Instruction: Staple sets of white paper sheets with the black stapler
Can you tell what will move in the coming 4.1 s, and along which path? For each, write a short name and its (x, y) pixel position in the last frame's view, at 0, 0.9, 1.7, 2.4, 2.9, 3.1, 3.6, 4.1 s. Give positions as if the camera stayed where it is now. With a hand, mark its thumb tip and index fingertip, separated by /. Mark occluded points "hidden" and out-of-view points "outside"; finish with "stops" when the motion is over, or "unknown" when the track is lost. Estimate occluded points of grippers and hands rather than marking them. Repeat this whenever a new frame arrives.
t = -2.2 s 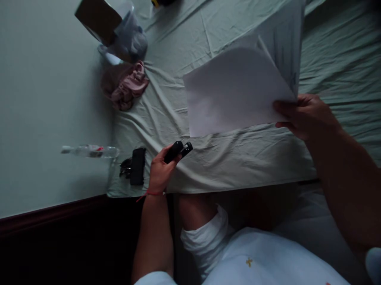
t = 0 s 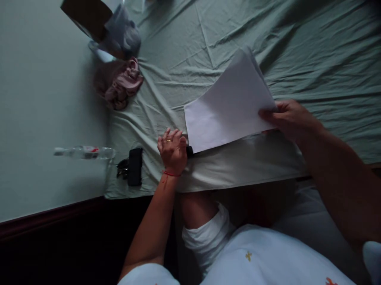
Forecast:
black stapler: (186, 151) hidden (159, 142) stops
stack of white paper sheets: (230, 105) (233, 103) (232, 102) (236, 101) (240, 99) (239, 99) (241, 94) (236, 97)
right hand: (258, 114)/(260, 120) (260, 111)/(259, 114) (261, 103)/(267, 108) (262, 106)/(266, 110) (263, 106)/(264, 109) (260, 107)/(263, 110) (263, 103)/(266, 108) (259, 101)/(266, 106)

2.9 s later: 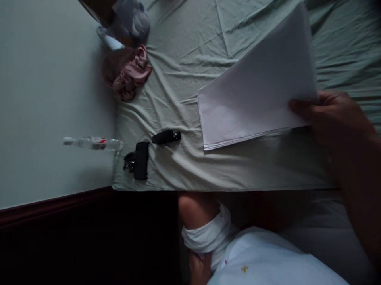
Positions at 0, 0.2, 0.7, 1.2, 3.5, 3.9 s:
stack of white paper sheets: (261, 93) (259, 94) (263, 87) (256, 91) (267, 76) (263, 78)
left hand: (217, 261)/(191, 236) (201, 227)/(182, 215) (193, 215)/(188, 199) (245, 208)/(252, 212) (205, 121)/(201, 133) (206, 124)/(201, 129)
right hand: (288, 103)/(289, 107) (285, 103)/(287, 108) (289, 99)/(291, 106) (286, 97)/(292, 104) (296, 88)/(305, 94) unknown

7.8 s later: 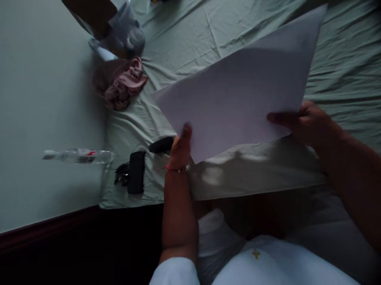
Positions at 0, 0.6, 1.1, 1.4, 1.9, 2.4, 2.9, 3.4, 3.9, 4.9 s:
black stapler: (162, 145) (162, 145) (174, 145) (178, 144) (182, 144) (185, 150) (187, 153) (193, 152) (195, 152) (193, 150)
stack of white paper sheets: (241, 99) (245, 103) (246, 101) (244, 103) (243, 103) (247, 105) (247, 107) (247, 106) (247, 104) (250, 102)
left hand: (186, 125)/(190, 121) (149, 136)/(152, 135) (181, 145)/(172, 138) (183, 143)/(178, 138) (184, 147)/(185, 135) (187, 155)/(195, 141) (182, 159)/(195, 146) (184, 130)/(186, 124) (191, 136)/(194, 129) (198, 137)/(192, 132)
right hand: (267, 119)/(272, 119) (269, 116)/(280, 126) (269, 117)/(278, 122) (267, 119)/(279, 126) (266, 121)/(280, 127) (268, 119)/(283, 125) (269, 120)/(280, 124) (269, 120)/(279, 124) (268, 120)/(278, 124) (273, 116)/(279, 119)

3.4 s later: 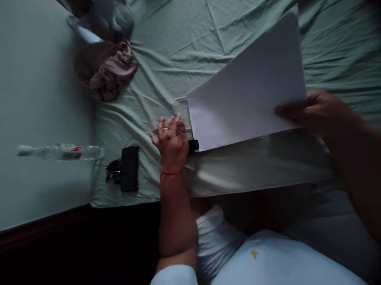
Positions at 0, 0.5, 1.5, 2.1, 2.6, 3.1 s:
black stapler: (191, 146) (193, 146) (191, 144) (161, 149) (153, 152) (153, 152)
stack of white paper sheets: (250, 95) (250, 93) (254, 90) (259, 84) (256, 85) (253, 90)
left hand: (180, 122)/(182, 116) (188, 129)/(191, 121) (196, 130)/(190, 124) (166, 144)/(163, 133) (163, 122)/(175, 119) (203, 116)/(198, 122)
right hand: (273, 112)/(284, 116) (273, 111)/(283, 115) (278, 107)/(285, 110) (282, 103)/(289, 107) (280, 103)/(290, 104) unknown

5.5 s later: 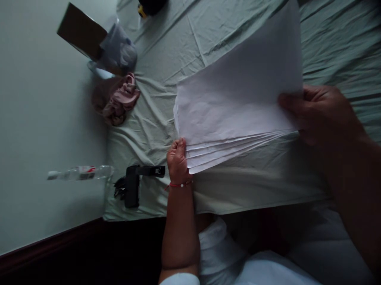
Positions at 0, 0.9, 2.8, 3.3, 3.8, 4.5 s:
stack of white paper sheets: (241, 99) (235, 86) (230, 112) (233, 114) (240, 113) (224, 99)
right hand: (281, 94)/(277, 101) (276, 99)/(278, 96) (253, 134)/(260, 116) (250, 138)/(256, 121) (247, 132)/(252, 116) (248, 129)/(253, 119)

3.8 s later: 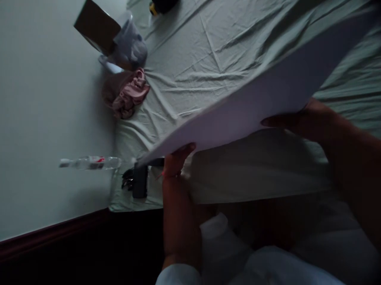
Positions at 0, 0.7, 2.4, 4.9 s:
black stapler: (156, 162) (156, 162) (156, 162) (187, 151)
stack of white paper sheets: (253, 107) (239, 93) (240, 94) (241, 101)
left hand: (195, 143)/(189, 141) (199, 138)/(188, 128) (198, 141)/(194, 133) (184, 160)/(191, 141)
right hand: (261, 124)/(265, 110) (261, 121)/(265, 113) (267, 106)/(278, 113) (274, 109)/(275, 111)

